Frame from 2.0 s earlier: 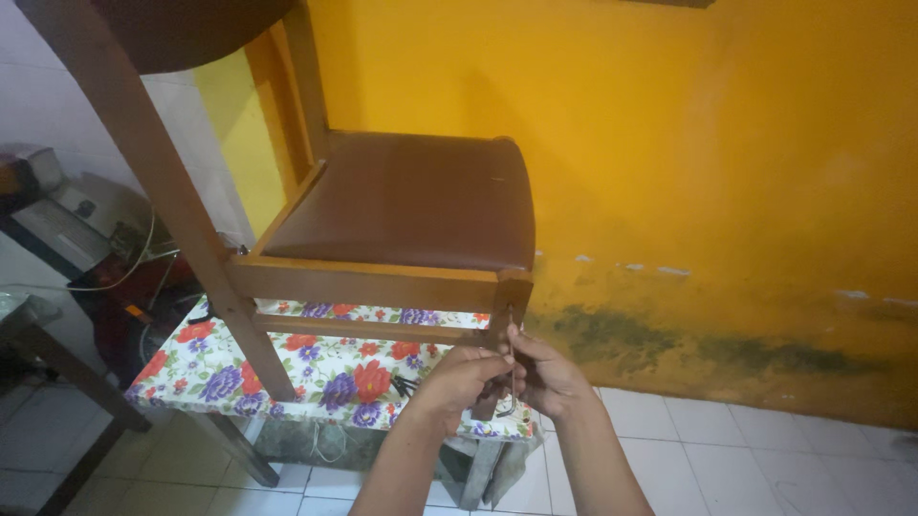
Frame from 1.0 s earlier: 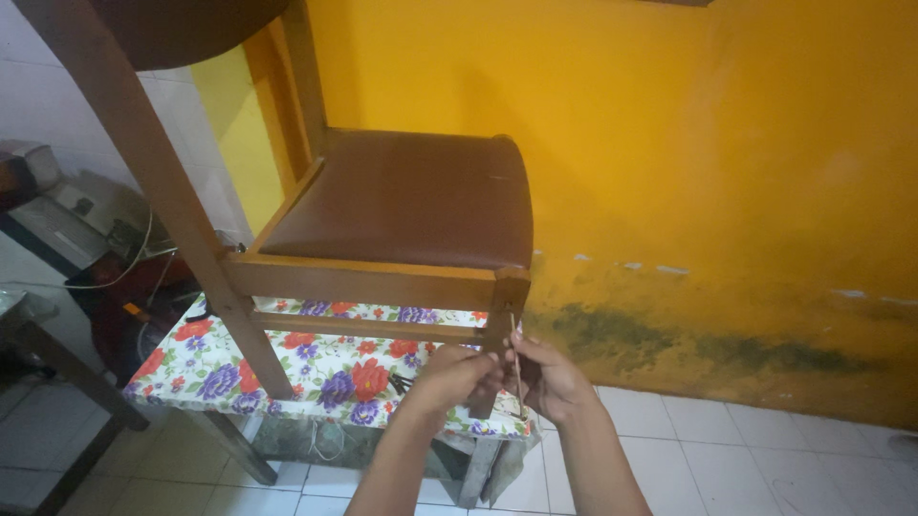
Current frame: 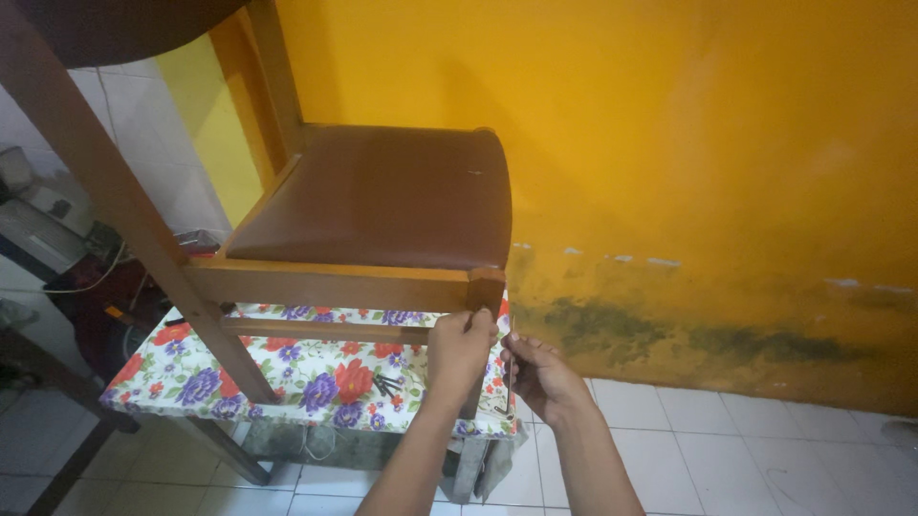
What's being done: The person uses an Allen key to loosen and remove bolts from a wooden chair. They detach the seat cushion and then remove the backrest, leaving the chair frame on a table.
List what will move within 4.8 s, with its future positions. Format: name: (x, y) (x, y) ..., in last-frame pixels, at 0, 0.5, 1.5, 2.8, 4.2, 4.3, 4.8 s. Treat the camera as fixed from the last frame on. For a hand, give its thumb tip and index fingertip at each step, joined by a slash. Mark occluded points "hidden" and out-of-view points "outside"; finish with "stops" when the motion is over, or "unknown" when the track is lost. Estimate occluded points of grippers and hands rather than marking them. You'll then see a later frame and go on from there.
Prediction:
silver Allen key: (511, 367) (510, 372) (431, 412) (413, 411) (335, 294) (328, 283) (242, 178)
black bolt: (469, 321) (471, 337) (333, 403) (358, 378) hidden hidden hidden
left hand: (485, 310)/(491, 330) (489, 330)/(498, 347) (353, 394)/(359, 389) (369, 375)/(369, 378) (124, 238)/(131, 227) (91, 214)/(108, 206) outside
right hand: (512, 335)/(513, 346) (514, 335)/(505, 349) (420, 390)/(402, 385) (411, 396)/(410, 395) (329, 286)/(327, 296) (314, 269)/(318, 284) (210, 137)/(196, 160)

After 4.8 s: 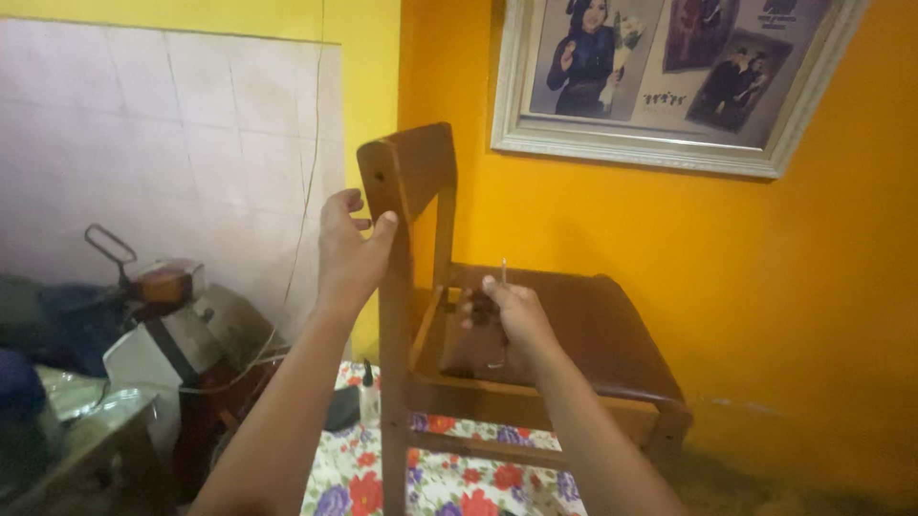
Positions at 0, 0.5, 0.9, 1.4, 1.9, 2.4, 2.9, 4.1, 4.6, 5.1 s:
silver Allen key: (505, 311) (433, 247) (432, 235) (432, 219) (431, 203) (421, 213) (443, 211) (456, 188) stops
left hand: (390, 216)/(355, 192) (414, 171)/(364, 169) (409, 171)/(366, 169) (406, 170)/(369, 168) (409, 172)/(369, 168) (403, 181)/(389, 170) (389, 175)/(368, 143) (387, 183)/(377, 170) (388, 187)/(376, 180) (385, 188)/(381, 183)
right hand: (486, 279)/(470, 295) (428, 209)/(423, 241) (415, 175)/(384, 183) (412, 164)/(381, 167) (419, 178)/(391, 200) (413, 217)/(416, 218) (443, 197)/(450, 201) (444, 202)/(431, 194) (435, 210)/(428, 201) (439, 201)/(424, 198)

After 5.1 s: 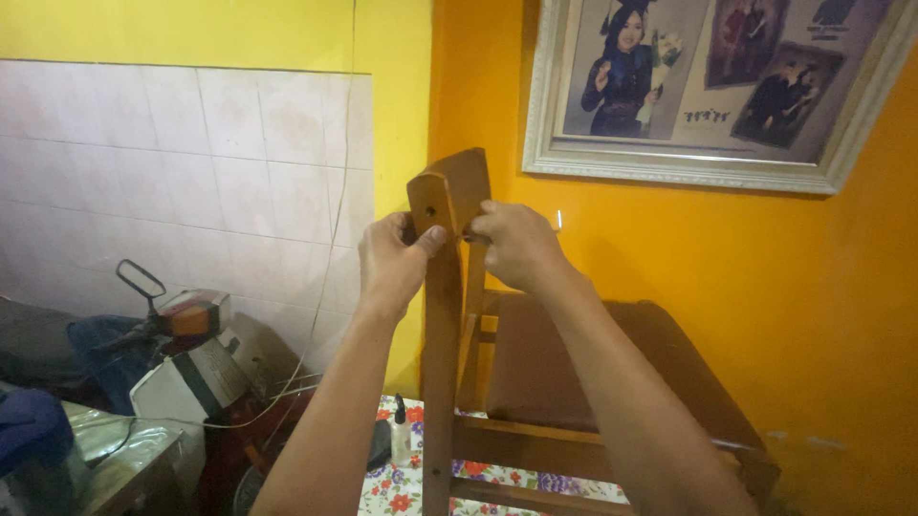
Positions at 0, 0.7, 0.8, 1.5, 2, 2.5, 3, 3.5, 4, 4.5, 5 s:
silver Allen key: (514, 234) (519, 243) (519, 254) (504, 349) (553, 400) (647, 437) (659, 437) (711, 459) (841, 460) (826, 455) (826, 485)
left hand: (439, 234)/(434, 227) (447, 232)/(437, 224) (448, 236)/(441, 238) (459, 319)/(459, 325) (477, 341)/(447, 308) (564, 429)/(543, 400) (583, 448)/(517, 391) (590, 441)/(525, 388) (635, 448)/(581, 385) (699, 462)/(636, 393) (684, 445)/(645, 401)
right hand: (494, 244)/(478, 240) (494, 253)/(477, 244) (486, 253)/(472, 244) (515, 361)/(504, 350) (545, 403)/(551, 406) (645, 440)/(637, 434) (672, 453)/(664, 447) (693, 456)/(678, 452) (849, 474)/(827, 466) (828, 466)/(828, 463) (831, 495)/(819, 487)

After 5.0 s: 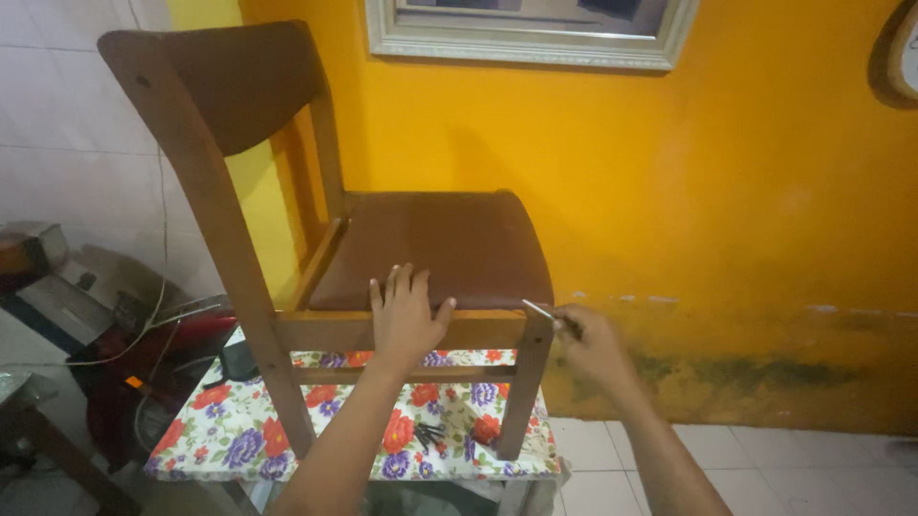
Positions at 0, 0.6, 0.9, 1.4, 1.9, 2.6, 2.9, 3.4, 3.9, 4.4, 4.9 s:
silver Allen key: (556, 320) (417, 311) (350, 279) (294, 229) (264, 145) hidden hidden hidden (289, 147) (265, 132) (290, 158)
brown padded backrest: (247, 83) (247, 83) (247, 83) (247, 83) (213, 48) (225, 52) (218, 50) (134, 32) (111, 25) outside outside
left hand: (450, 303)/(423, 271) (284, 289)/(278, 279) (221, 239)/(204, 217) (217, 192)/(223, 186) (179, 84)/(170, 107) (203, 101)/(183, 99) (203, 102)/(187, 106) (209, 103)/(185, 110) (192, 100)/(198, 110) (177, 93)/(186, 112) (194, 126)/(207, 156)
right hand: (557, 326)/(553, 322) (409, 309)/(414, 314) (328, 276)/(343, 294) (277, 220)/(275, 225) (237, 120)/(213, 126) (255, 95)/(235, 91) (263, 102)/(244, 98) (239, 120)/(229, 122) (259, 118)/(256, 136) (262, 136)/(262, 125) (287, 161)/(282, 161)

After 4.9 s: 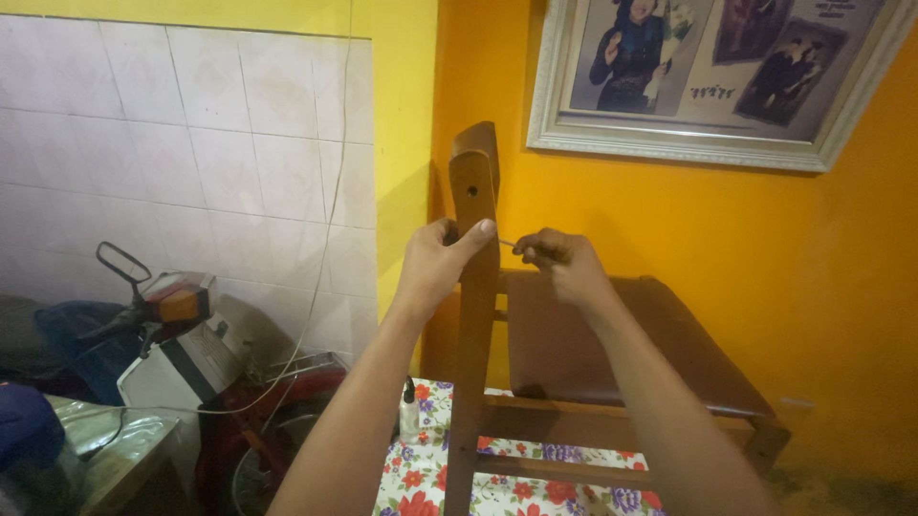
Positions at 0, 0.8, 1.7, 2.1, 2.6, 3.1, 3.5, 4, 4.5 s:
silver Allen key: (528, 249) (524, 232) (527, 230) (522, 232) (518, 228) (509, 207) (530, 223) (554, 241) (505, 261)
brown padded backrest: (479, 143) (479, 143) (479, 143) (479, 143) (479, 143) (479, 143) (479, 143) (479, 143) (493, 182)
left hand: (488, 226)/(468, 249) (494, 251)/(470, 249) (489, 248)/(471, 256) (490, 249)/(476, 254) (493, 244)/(486, 254) (497, 215)/(463, 204) (499, 210)/(473, 195) (488, 238)/(484, 240) (495, 243)/(495, 238)
right hand: (526, 252)/(519, 251) (545, 233)/(527, 236) (537, 230)/(518, 226) (532, 237)/(515, 237) (527, 232)/(512, 229) (514, 214)/(506, 209) (511, 217)/(521, 214) (538, 239)/(540, 252) (509, 210)/(493, 241)

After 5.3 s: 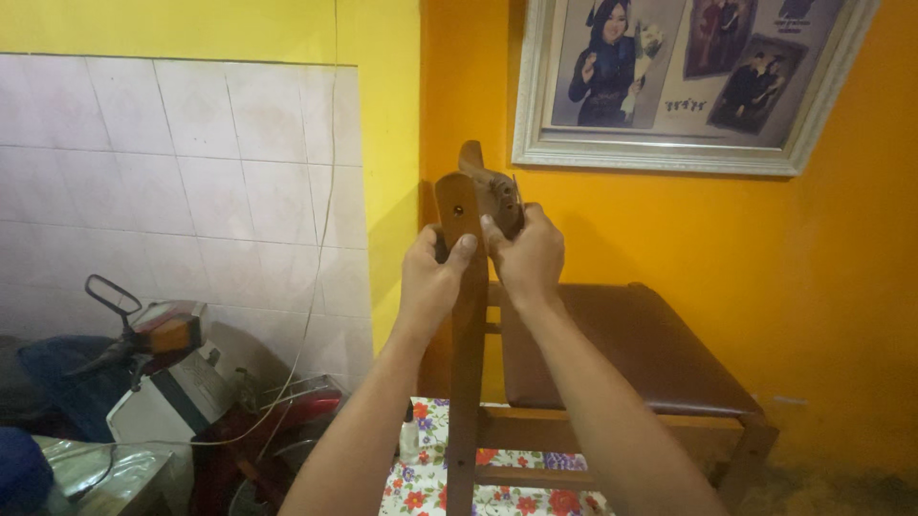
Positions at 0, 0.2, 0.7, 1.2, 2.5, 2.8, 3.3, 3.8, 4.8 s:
silver Allen key: (519, 208) (519, 219) (538, 176) (538, 265) (743, 273) (811, 336) outside outside outside
brown padded backrest: (495, 198) (495, 215) (503, 189) (505, 246) (613, 277) (651, 322) (769, 412) outside outside
left hand: (471, 237)/(463, 233) (470, 237)/(461, 229) (467, 236)/(458, 233) (471, 239)/(461, 239) (457, 273)/(444, 262) (450, 303)/(440, 296) (526, 377)/(525, 366) (498, 444)/(504, 445) outside
right hand: (486, 220)/(510, 222) (487, 238)/(511, 242) (504, 198)/(532, 198) (508, 280)/(526, 285) (679, 282)/(682, 276) (745, 335)/(745, 328) (903, 428)/(904, 420) outside outside

